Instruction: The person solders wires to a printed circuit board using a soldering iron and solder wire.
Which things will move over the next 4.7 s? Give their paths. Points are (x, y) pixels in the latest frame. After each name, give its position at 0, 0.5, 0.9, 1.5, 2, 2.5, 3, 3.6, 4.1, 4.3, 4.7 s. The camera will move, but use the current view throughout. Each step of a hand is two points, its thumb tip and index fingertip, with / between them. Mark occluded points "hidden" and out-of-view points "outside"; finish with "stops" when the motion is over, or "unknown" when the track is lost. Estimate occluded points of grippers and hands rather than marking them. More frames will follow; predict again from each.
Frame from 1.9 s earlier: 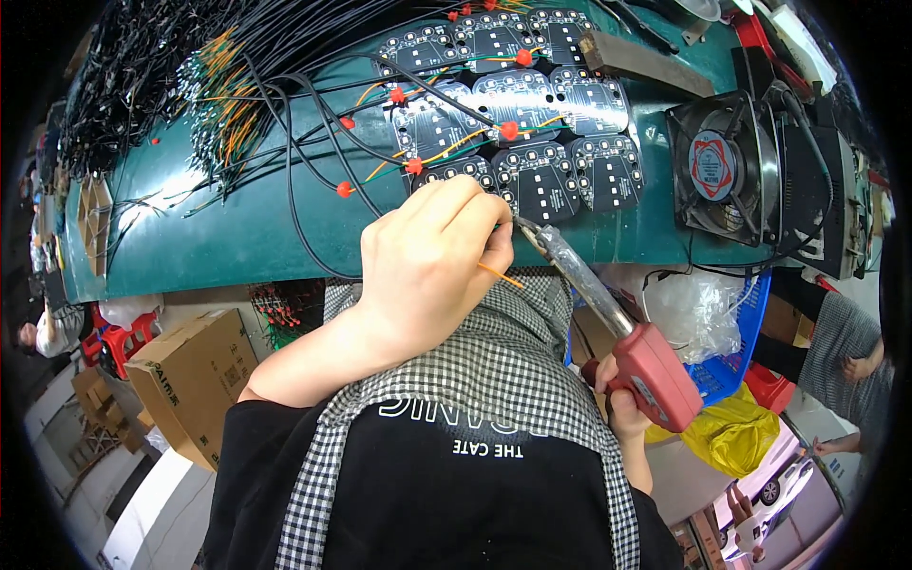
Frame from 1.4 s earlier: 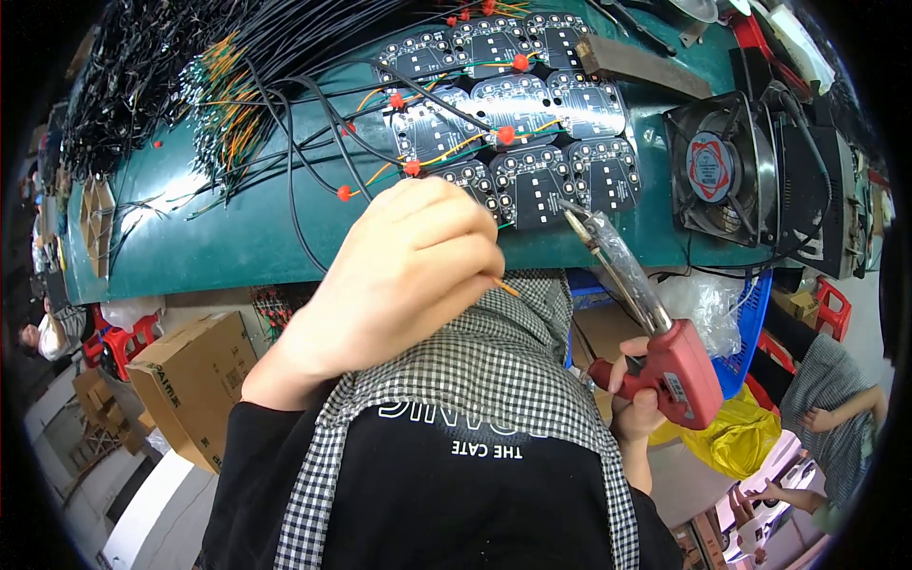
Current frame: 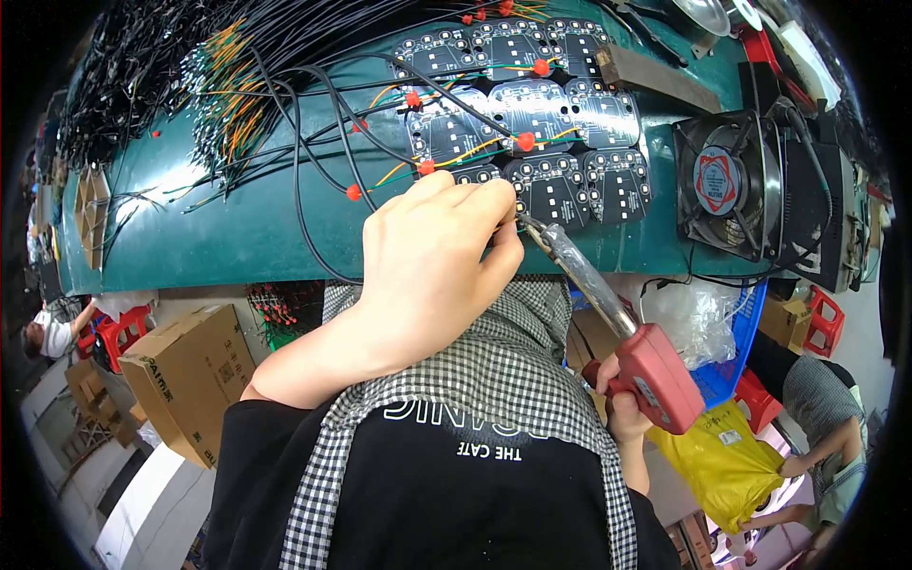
red soldering gun: (640, 343) (682, 342) (700, 329) (714, 346) (683, 351) (683, 351) (668, 351) (660, 349) (681, 353) stops
left hand: (498, 229)/(491, 226) (500, 221)/(490, 221) outside (597, 128)/(626, 104) (539, 235)/(570, 216) (539, 246)/(563, 220) (533, 238)/(567, 218) (541, 242)/(567, 219) (542, 242)/(566, 223) (546, 247)/(567, 229) (544, 219)/(554, 211)
right hand: (609, 400)/(619, 334) (654, 409)/(649, 334) (674, 391)/(674, 324) (687, 401)/(685, 337) (657, 418)/(656, 347) (657, 412)/(663, 338) (640, 411)/(651, 341) (630, 402)/(643, 338) (655, 413)/(661, 343) stops

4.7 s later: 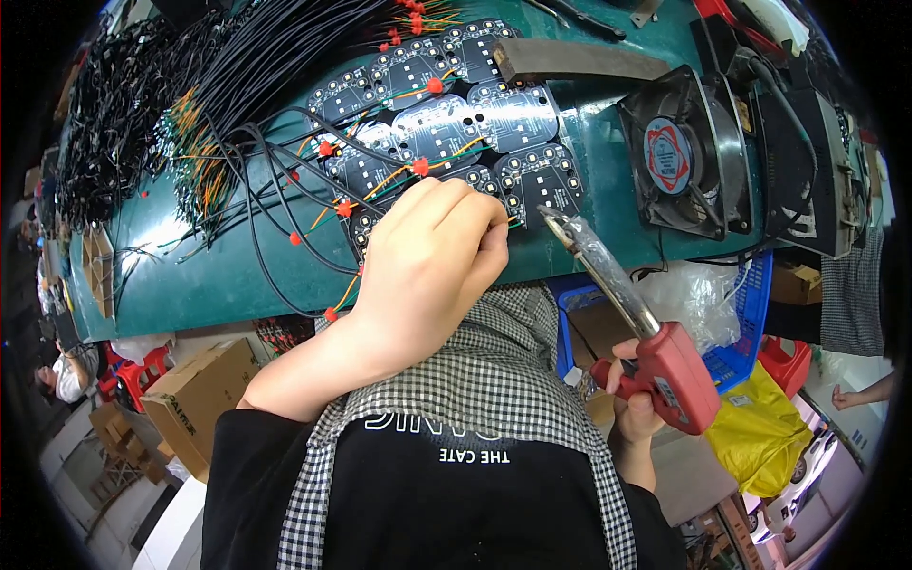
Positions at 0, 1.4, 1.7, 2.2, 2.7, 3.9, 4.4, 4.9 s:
red soldering gun: (660, 342) (675, 215) (671, 215) (663, 214) (653, 214) (743, 280) (755, 302) (774, 264)
black circuit board panel: (435, 134) (449, 131) (445, 134) (444, 130) (410, 112) hidden hidden hidden
black cable with red plug: (271, 279) (265, 277) (263, 279) (255, 277) (243, 253) hidden hidden hidden
black cable with red plug: (316, 255) (315, 248) (312, 239) (301, 222) (270, 164) hidden hidden hidden
left hand: (486, 232)/(491, 224) (487, 249)/(496, 186) (470, 251)/(470, 180) (459, 253)/(468, 178) (392, 203)/(423, 149) unknown
right hand: (631, 407)/(640, 330) (693, 298)/(669, 203) unknown

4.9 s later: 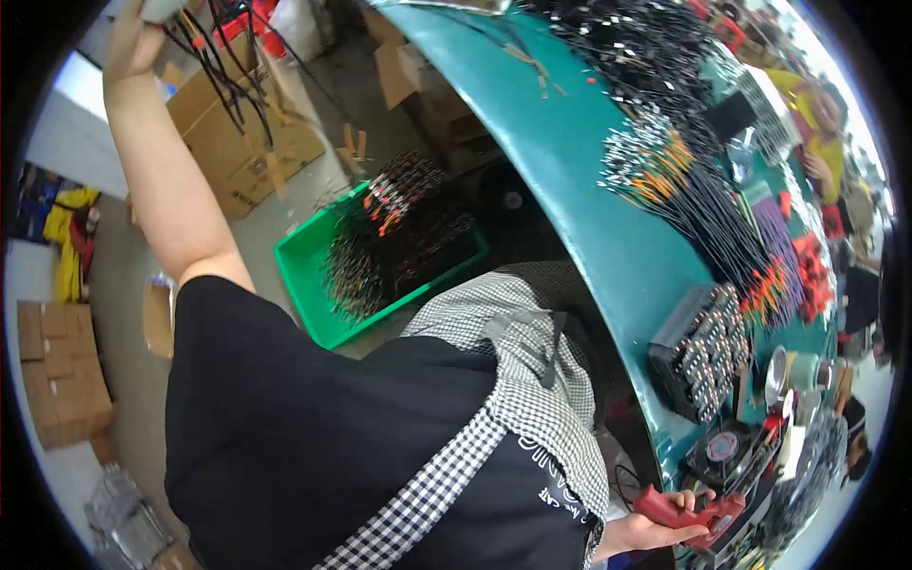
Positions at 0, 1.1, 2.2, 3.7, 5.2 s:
red soldering gun: (717, 514) (708, 510) (715, 525) (707, 568) (745, 421)
black cable with red plug: hidden hidden hidden (690, 228) (661, 226)
right hand: (706, 528)/(722, 498) (694, 537)/(700, 506) (712, 521)/(713, 519) (690, 569)/(700, 569) (739, 442)/(727, 418)

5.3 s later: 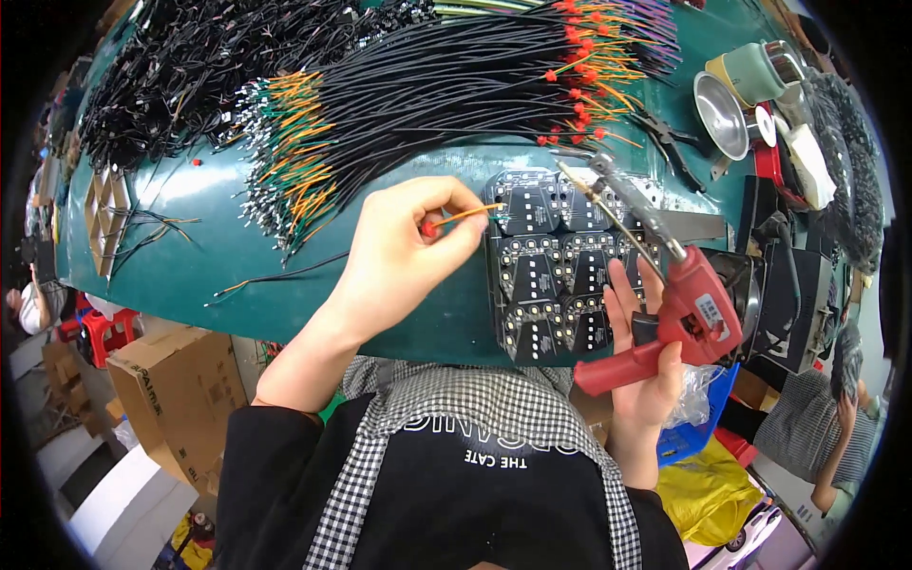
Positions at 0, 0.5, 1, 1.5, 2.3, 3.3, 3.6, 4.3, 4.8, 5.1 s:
red soldering gun: (685, 279) (662, 318) (631, 339) (623, 347) (649, 324) (611, 342) (614, 336) (655, 341) (689, 344) (698, 345)
black cable with red plug: (339, 256) (359, 254) (364, 248) (358, 245) (349, 240) (359, 244) (358, 245) (351, 244) (350, 246) (379, 239)
left hand: (473, 221)/(472, 218) (479, 235)/(477, 235) (483, 241)/(482, 240) unknown
right hand: (687, 343)/(668, 264) (647, 383)/(645, 316) (602, 405)/(620, 333) (579, 404)/(613, 348) (630, 397)/(636, 323) (565, 397)/(598, 348) (570, 397)/(605, 337) (627, 404)/(637, 334) (661, 404)/(662, 338) (670, 404)/(676, 340)

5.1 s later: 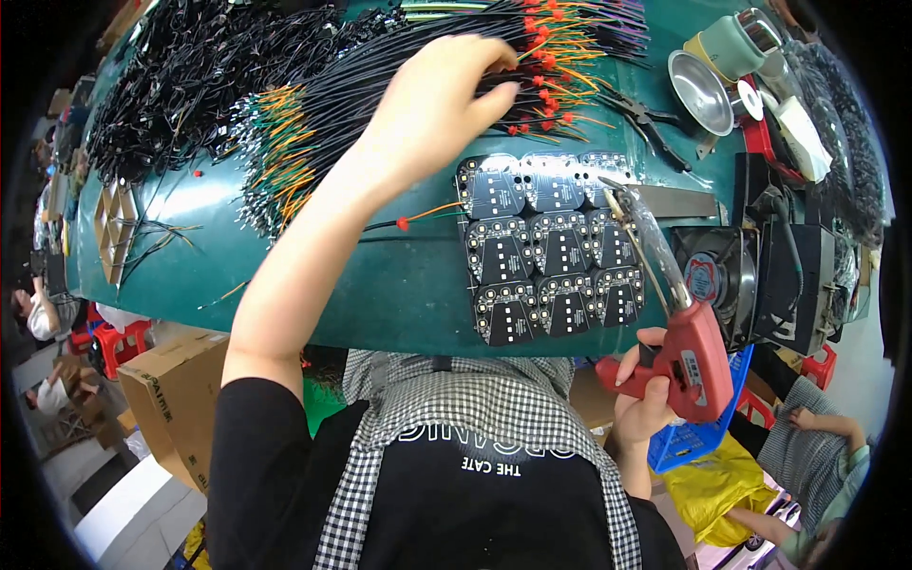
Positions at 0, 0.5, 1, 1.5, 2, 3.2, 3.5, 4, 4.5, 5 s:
red soldering gun: (688, 323) (686, 328) (653, 313) (637, 308) (635, 318) (632, 321) (625, 325) (661, 318) (689, 318) (687, 326)
black cable with red plug: hidden (370, 134) (390, 190) (393, 196) (395, 200) (397, 210) (396, 210) (396, 209) (413, 211) (413, 211)
black cable with red plug: hidden hidden hidden hidden hidden hidden hidden hidden (434, 77) (445, 168)
left hand: (502, 89)/(500, 63) (509, 117)/(512, 107) (498, 225)/(518, 203) (492, 227)/(516, 202) (496, 227)/(519, 199) (498, 233)/(522, 206) (498, 234)/(523, 205) (501, 226)/(523, 201) (576, 73)/(573, 56) (580, 184)/(572, 176)
right hand: (660, 387)/(666, 321) (657, 388)/(665, 325) (633, 373)/(641, 312) (621, 367)/(622, 315) (596, 378)/(623, 314) (600, 379)/(619, 321) (592, 380)/(616, 327) (633, 375)/(642, 314) (666, 371)/(670, 316) (660, 376)/(671, 319)

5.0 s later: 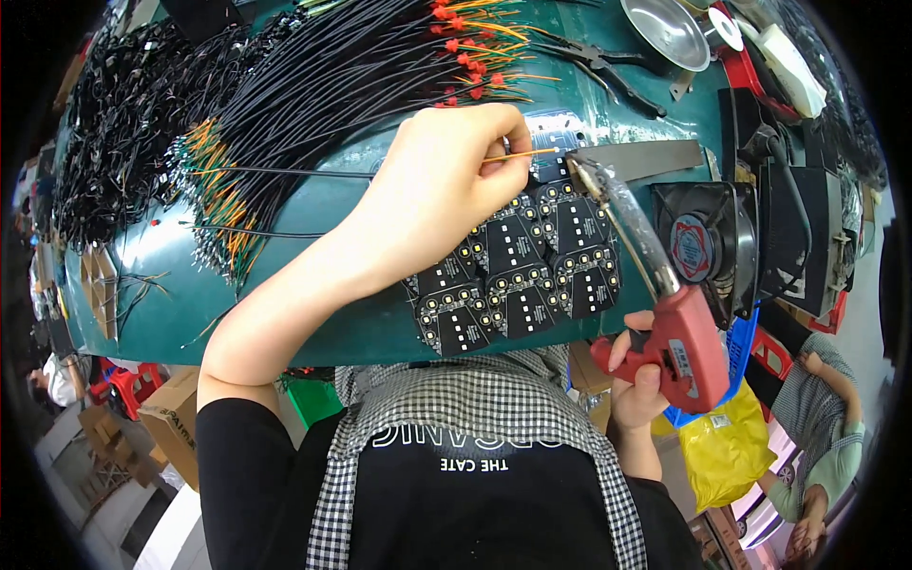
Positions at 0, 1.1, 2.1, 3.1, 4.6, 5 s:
red soldering gun: (678, 308) (640, 304) (648, 294) (665, 299) (603, 355) (590, 358)
left hand: (524, 159)/(513, 150) (516, 184)/(503, 173) (507, 172)/(507, 162) (510, 160)/(497, 151) (404, 282)/(400, 276) (412, 289)/(408, 281)
right hand: (647, 372)/(661, 297) (616, 364)/(621, 316) (626, 362)/(626, 296) (635, 367)/(648, 292) (581, 424)/(590, 343) (562, 426)/(589, 337)

